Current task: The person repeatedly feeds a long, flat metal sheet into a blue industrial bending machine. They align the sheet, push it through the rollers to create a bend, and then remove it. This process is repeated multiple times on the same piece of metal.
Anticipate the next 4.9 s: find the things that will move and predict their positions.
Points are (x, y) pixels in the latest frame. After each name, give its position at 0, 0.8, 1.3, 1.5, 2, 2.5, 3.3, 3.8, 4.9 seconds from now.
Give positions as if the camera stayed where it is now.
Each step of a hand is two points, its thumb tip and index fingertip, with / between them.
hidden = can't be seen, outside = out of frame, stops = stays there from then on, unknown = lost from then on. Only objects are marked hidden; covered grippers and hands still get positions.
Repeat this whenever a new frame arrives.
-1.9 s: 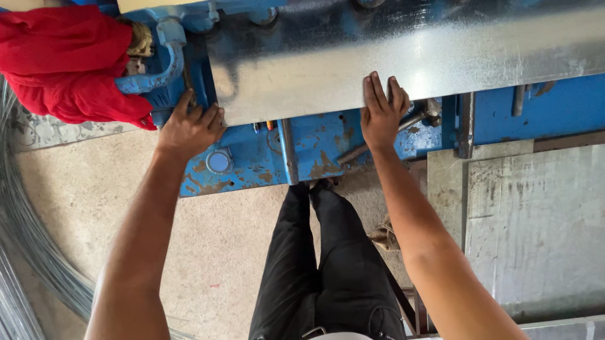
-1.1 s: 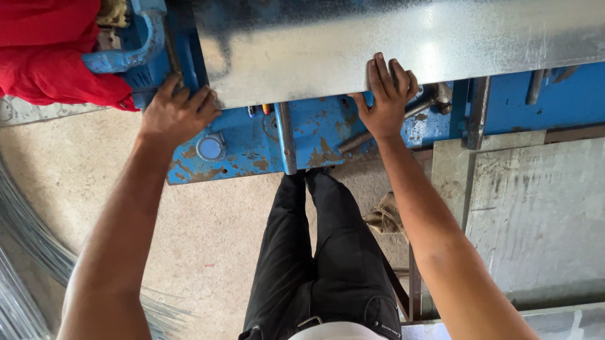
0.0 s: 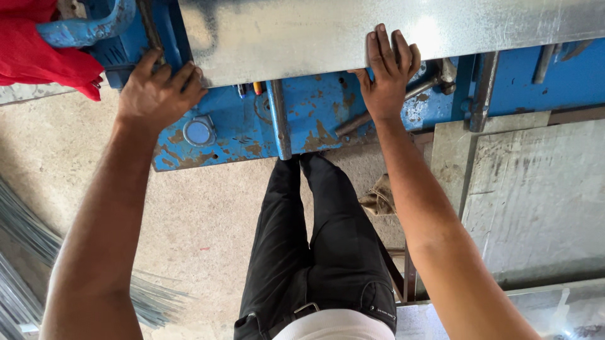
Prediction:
plain galvanized metal sheet: (392, 34) (395, 28) (389, 16) (382, 21) (381, 21) (372, 31) (366, 38) (361, 41) (378, 30)
left hand: (203, 87)/(192, 72) (198, 79)/(190, 72) (198, 84)/(195, 80) (196, 83)/(196, 79) (202, 91)/(197, 87) (202, 85)/(197, 85) (199, 79)/(194, 78) (198, 75)/(188, 80) (201, 82)/(195, 69)
right hand: (348, 67)/(369, 35) (369, 51)/(369, 31) (377, 58)/(368, 57) (376, 62)/(372, 59) (377, 65)/(371, 63) (347, 67)/(365, 62) (344, 62)/(363, 48) (345, 59)/(364, 37) (346, 56)/(362, 37)

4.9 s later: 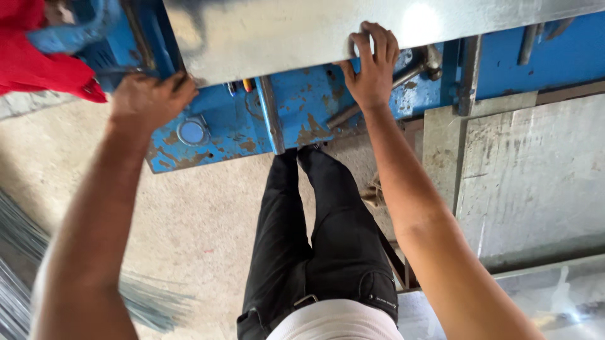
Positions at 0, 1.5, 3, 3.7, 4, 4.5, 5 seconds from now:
plain galvanized metal sheet: (369, 28) (493, 5) outside (592, 180) (564, 197) (603, 194) hidden
galvanized metal sheet stamped AM/NS INDIA: (558, 300) (558, 300) (558, 300) (558, 300) (558, 300) (558, 300) (404, 272)
left hand: (193, 92)/(185, 80) (208, 88)/(219, 51) (227, 49)/(209, 51) (359, 182)/(351, 173) (408, 183)/(406, 170) (446, 202)/(438, 191) (331, 273)/(330, 263)
right hand: (338, 56)/(353, 36) (352, 83)/(369, 29) (361, 124)/(367, 101) (413, 209)/(404, 205) (452, 235)/(452, 238) (416, 295)/(415, 287) (339, 329)/(347, 333)

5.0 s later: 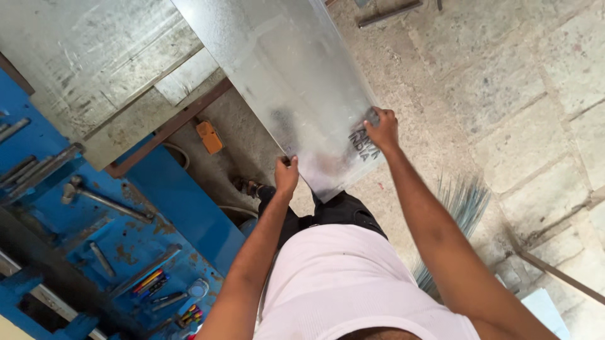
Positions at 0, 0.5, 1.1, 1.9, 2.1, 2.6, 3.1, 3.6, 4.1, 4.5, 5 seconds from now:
galvanized metal sheet stamped AM/NS INDIA: (284, 66) (293, 76) (236, 105) (5, 261) outside outside outside outside outside outside outside
left hand: (295, 160)/(290, 160) (295, 158)/(289, 158) (251, 175)/(253, 179) (97, 254)/(103, 254) (63, 281)/(58, 279) (151, 298)/(148, 296) (129, 321)/(136, 324) (163, 332)/(168, 332) (228, 319)/(233, 320) (218, 317)/(222, 318) (182, 315)/(179, 328)
right hand: (366, 123)/(374, 108) (372, 111)/(378, 109) (338, 138)/(350, 143) (200, 255)/(208, 237) (170, 252)/(180, 244) (154, 256)/(164, 248) (145, 223)/(150, 213) (126, 193)/(130, 187) (107, 201)/(110, 199) (103, 200)/(107, 200) (108, 194)/(116, 197)

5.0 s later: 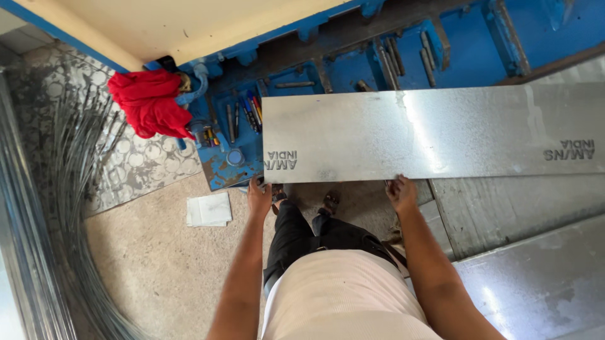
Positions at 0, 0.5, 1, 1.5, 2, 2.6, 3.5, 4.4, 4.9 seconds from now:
galvanized metal sheet stamped AM/NS INDIA: (444, 134) (453, 136) (433, 109) (398, 60) (382, 49) (384, 34) (365, 42) (334, 63) (333, 58)
left hand: (271, 181)/(254, 171) (265, 170)/(258, 169) (270, 179)/(275, 182) (258, 159)/(264, 164) (248, 154)/(258, 156) (243, 116)/(248, 123) (244, 115)/(248, 124) (244, 116)/(248, 102) (259, 111)/(259, 106)
right hand: (402, 172)/(397, 175) (397, 173)/(394, 175) (395, 156)/(394, 154) (379, 115)/(374, 121) (383, 101)/(384, 103) (365, 74)/(364, 77) (363, 76)/(363, 78) (378, 73)/(378, 76) (377, 69)/(373, 66)

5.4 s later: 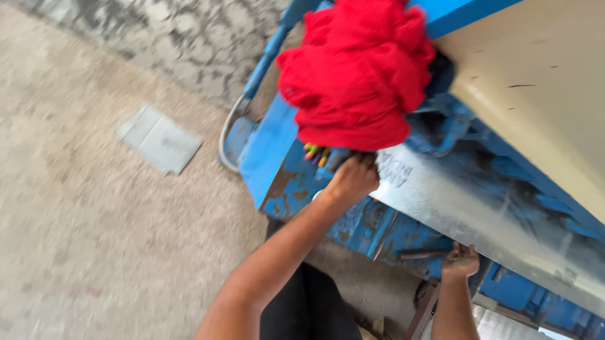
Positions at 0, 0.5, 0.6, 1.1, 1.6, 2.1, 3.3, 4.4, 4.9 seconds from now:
galvanized metal sheet stamped AM/NS INDIA: (492, 217) (500, 223) (498, 218) (473, 208) (456, 209) (466, 216) (481, 243) hidden hidden
left hand: (367, 178)/(366, 172) (358, 179)/(358, 169) (358, 177)/(357, 168) (353, 175)/(352, 169) (355, 172)/(363, 159) (354, 184)/(350, 184) (372, 179)/(392, 165) unknown
right hand: (478, 242)/(471, 232) (494, 242)/(489, 238) (494, 241)/(489, 236) (477, 234)/(474, 230) (473, 241)/(471, 234) (462, 230)/(455, 231) (445, 237)/(443, 237) outside/(404, 336) outside

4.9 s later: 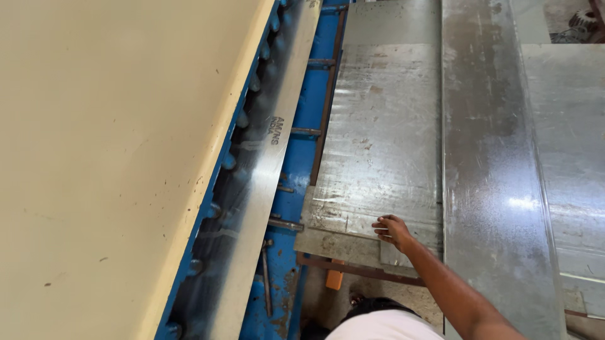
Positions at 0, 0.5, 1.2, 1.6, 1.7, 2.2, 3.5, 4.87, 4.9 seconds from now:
galvanized metal sheet stamped AM/NS INDIA: hidden (271, 158) (256, 166) (255, 166) (250, 164) (243, 156) stops
right hand: (380, 218)/(377, 219) (355, 228)/(353, 230) (371, 249)/(369, 249) (376, 248)/(373, 248) (376, 247)/(373, 247) (369, 246)/(366, 246) (368, 264)/(366, 266) (351, 260)/(350, 262) (350, 260)/(349, 261)

